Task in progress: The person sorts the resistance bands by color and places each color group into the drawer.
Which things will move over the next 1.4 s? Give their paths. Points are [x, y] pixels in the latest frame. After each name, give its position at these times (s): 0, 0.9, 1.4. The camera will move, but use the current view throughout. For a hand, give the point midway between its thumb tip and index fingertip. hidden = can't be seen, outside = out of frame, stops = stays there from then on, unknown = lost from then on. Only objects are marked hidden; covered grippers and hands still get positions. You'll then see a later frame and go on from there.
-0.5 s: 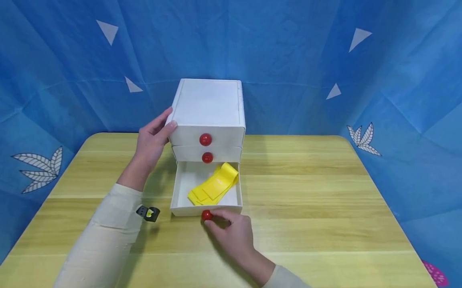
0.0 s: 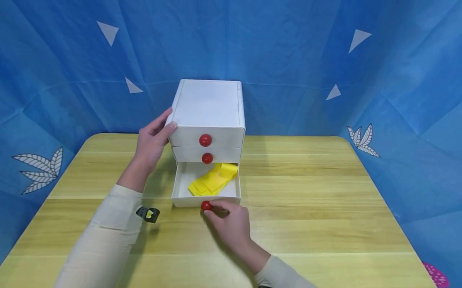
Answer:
white drawer with red knob: [206, 192] [208, 178] [208, 171]
right hand: [208, 206] [209, 186] [210, 176]

